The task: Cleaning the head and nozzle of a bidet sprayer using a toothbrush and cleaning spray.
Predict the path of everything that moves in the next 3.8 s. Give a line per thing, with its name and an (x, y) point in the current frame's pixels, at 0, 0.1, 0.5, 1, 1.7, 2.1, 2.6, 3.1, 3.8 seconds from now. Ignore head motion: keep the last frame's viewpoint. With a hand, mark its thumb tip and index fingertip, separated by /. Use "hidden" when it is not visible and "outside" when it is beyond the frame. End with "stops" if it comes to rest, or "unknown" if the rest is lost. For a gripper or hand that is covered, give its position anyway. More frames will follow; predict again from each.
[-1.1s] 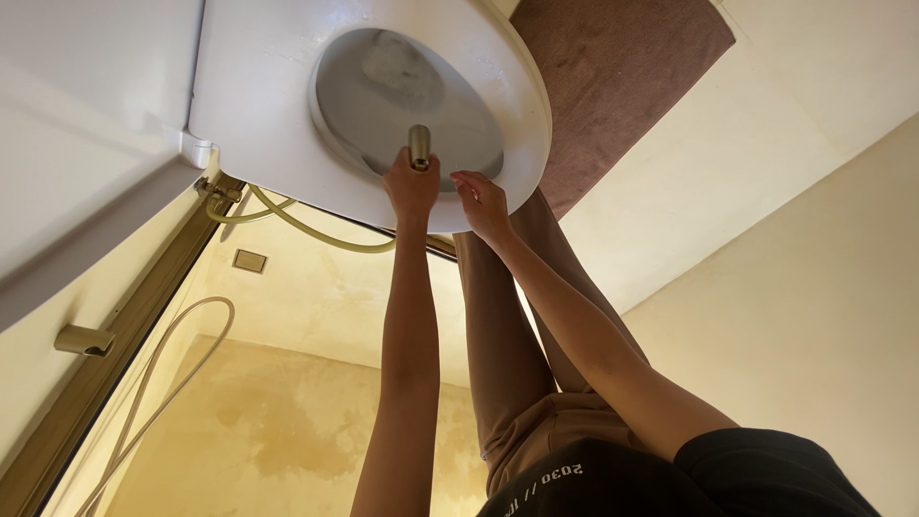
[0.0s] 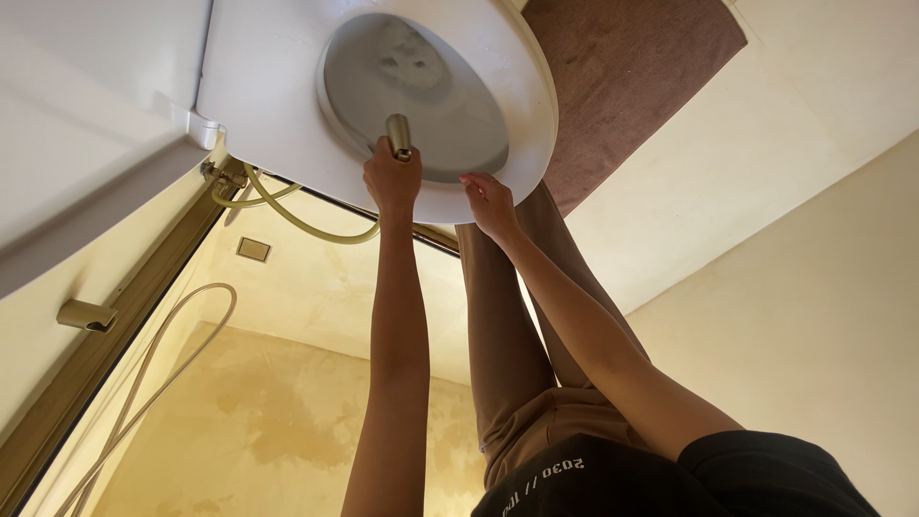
metal bidet sprayer with hose: (399, 138) (387, 137) (388, 129) (405, 138) (448, 158) (458, 168) (447, 165) (438, 161) (449, 200)
left hand: (410, 148)/(400, 155) (402, 144)/(393, 150) (402, 137)/(390, 142) (415, 146)/(401, 144) (453, 175)/(439, 172) (465, 178)/(451, 180) (456, 177)/(443, 175) (443, 173)/(430, 175) (451, 213)/(442, 202)
right hand: (468, 182)/(461, 176) (469, 182)/(461, 177) (467, 183)/(461, 178) (468, 183)/(462, 178) (464, 187)/(459, 184) (463, 125)/(452, 130) (433, 102)/(441, 131) (446, 110)/(437, 106) (473, 163)/(459, 167)

